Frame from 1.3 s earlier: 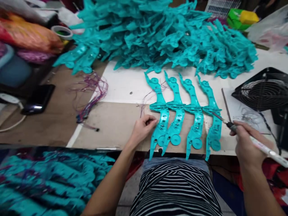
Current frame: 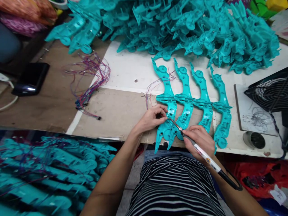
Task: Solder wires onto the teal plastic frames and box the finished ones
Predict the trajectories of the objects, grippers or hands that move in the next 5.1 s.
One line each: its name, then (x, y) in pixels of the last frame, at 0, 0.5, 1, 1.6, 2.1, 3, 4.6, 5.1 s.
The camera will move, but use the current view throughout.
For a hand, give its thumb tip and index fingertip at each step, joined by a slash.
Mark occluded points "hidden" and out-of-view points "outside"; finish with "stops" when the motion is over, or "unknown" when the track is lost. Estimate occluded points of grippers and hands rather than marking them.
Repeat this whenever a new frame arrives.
white soldering iron: (200, 151) (202, 150) (190, 126) (180, 118) (207, 139) (206, 139) (225, 127) (212, 126)
teal plastic frame: (167, 98) (167, 98) (167, 98) (167, 98) (167, 98) (167, 98) (151, 93) (152, 95)
teal plastic frame: (204, 103) (204, 103) (204, 103) (204, 104) (205, 103) (205, 103) (212, 106) (213, 105)
teal plastic frame: (222, 107) (222, 107) (222, 106) (223, 107) (231, 108) stops
thin red and purple wire lead: (148, 92) (148, 92) (148, 92) (147, 93) (149, 92) (149, 93) (140, 110) (140, 110)
thin red and purple wire lead: (91, 115) (91, 115) (91, 115) (91, 115) (91, 115) (91, 115) (91, 115) (84, 99)
left hand: (167, 118)/(165, 120) (167, 118)/(165, 119) (167, 118)/(165, 120) (166, 116)/(167, 114) (169, 113)/(168, 114) (169, 114)/(168, 114) (164, 111)/(162, 102) (86, 110)/(79, 115)
right hand: (184, 137)/(179, 132) (187, 136)/(183, 130) (177, 117)/(173, 111) (170, 111)/(166, 104) (192, 126)/(188, 120) (192, 126)/(186, 125) (213, 121)/(221, 106) (201, 122)/(201, 105)

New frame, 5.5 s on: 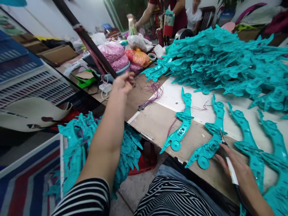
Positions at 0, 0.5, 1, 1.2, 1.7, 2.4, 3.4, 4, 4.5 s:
white soldering iron: (230, 166) (252, 171) (277, 163) (280, 150) (237, 147) (255, 193) (256, 197) (226, 156) (252, 196)
thin red and purple wire lead: (150, 98) (165, 78) (221, 118) (214, 136) (207, 126) (205, 126) stops
right hand: (219, 154)/(219, 142) (234, 152)/(236, 139) (239, 145)/(240, 133) (242, 137)/(243, 128) (220, 139)/(221, 130) (233, 170)/(229, 164) (235, 173)/(228, 166) (213, 143)/(210, 136) (230, 172)/(226, 167)

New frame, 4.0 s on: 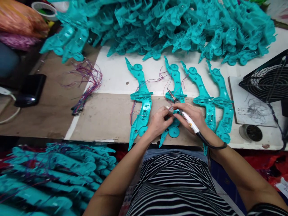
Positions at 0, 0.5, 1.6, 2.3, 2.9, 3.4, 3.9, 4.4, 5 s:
white soldering iron: (188, 119) (210, 143) (213, 140) (189, 117) (216, 133) (215, 134) (217, 135) (218, 135) (225, 133)
thin red and purple wire lead: (166, 96) (166, 96) (166, 96) (166, 95) (165, 92) stops
left hand: (173, 117)/(172, 118) (173, 117)/(172, 119) (173, 117)/(172, 119) (174, 116)/(175, 115) (177, 110)/(177, 111) (177, 112)/(177, 113) stops
right hand: (175, 112)/(170, 107) (194, 131)/(189, 129) (196, 129)/(191, 126) (177, 110)/(172, 106) (201, 123)/(197, 119) (200, 123)/(195, 122) (202, 124)/(197, 122) (203, 124)/(197, 122) (211, 123)/(207, 118)

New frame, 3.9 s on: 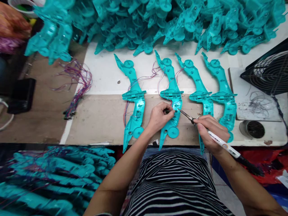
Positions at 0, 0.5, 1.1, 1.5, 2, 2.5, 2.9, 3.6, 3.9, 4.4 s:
white soldering iron: (213, 136) (214, 137) (222, 134) (225, 124) (221, 136) (229, 131) (214, 120) (196, 122) stops
teal plastic frame: (172, 94) (172, 94) (172, 94) (172, 94) (172, 94) (172, 94) (164, 94) (133, 94) stops
teal plastic frame: (201, 96) (201, 96) (201, 96) (203, 97) (207, 98) (207, 98) (202, 97) (186, 102) stops
thin red and purple wire lead: (159, 88) (159, 88) (159, 88) (159, 87) (160, 86) (160, 86) (151, 83) (122, 115) stops
bundle of red and purple wires: (81, 84) (81, 84) (81, 84) (81, 84) (81, 84) (81, 84) (81, 84) (73, 82) (74, 81) (78, 94)
left hand: (173, 112)/(172, 113) (173, 111)/(172, 113) (173, 111)/(173, 113) (173, 111)/(172, 113) (174, 111)/(173, 113) (174, 112)/(172, 111) (166, 124)/(166, 110) (75, 106)/(72, 102) (65, 106)/(63, 107) (86, 108)/(83, 110)
right hand: (198, 124)/(192, 123) (199, 124)/(192, 123) (207, 122)/(202, 118) (212, 112)/(209, 105) (204, 123)/(198, 122) (213, 118)/(209, 112) (200, 112)/(202, 102) (184, 119)/(183, 102) (183, 117)/(182, 101) (183, 115)/(183, 102)

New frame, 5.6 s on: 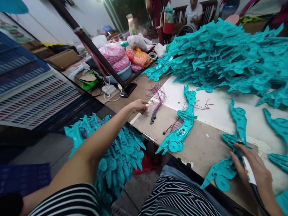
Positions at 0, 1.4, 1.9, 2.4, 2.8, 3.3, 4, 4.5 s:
white soldering iron: (248, 170) (246, 168) (249, 171) (251, 169) (274, 178) (286, 183) (231, 109) (207, 91)
thin red and purple wire lead: (154, 99) hidden hidden (146, 65) (147, 48) (147, 66) (181, 49) (181, 50)
right hand: (232, 153)/(235, 143) (232, 153)/(234, 144) (233, 154)/(235, 144) (235, 154)/(236, 143) (255, 154)/(254, 143) (265, 156)/(262, 144) (202, 99)/(216, 87) (188, 89)/(195, 81)

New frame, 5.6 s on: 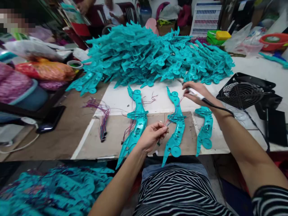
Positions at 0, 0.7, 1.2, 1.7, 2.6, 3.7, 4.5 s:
white soldering iron: (197, 94) (256, 127) (256, 126) (241, 145) (216, 156) (215, 154) (197, 131)
thin red and purple wire lead: (176, 109) (181, 103) (180, 105) (175, 107) (174, 108) (180, 108) (180, 106)
left hand: (170, 128)/(164, 130) (178, 129)/(178, 129) (177, 124)/(176, 125) (179, 125)/(179, 126) (180, 129)/(179, 131) (180, 129)/(179, 131) (178, 130)/(178, 123)
right hand: (183, 96)/(181, 91) (242, 115)/(238, 116) (240, 114)/(237, 114) (217, 135)/(212, 132) (200, 144)/(195, 140) (201, 143)/(196, 138) (183, 124)/(183, 118)

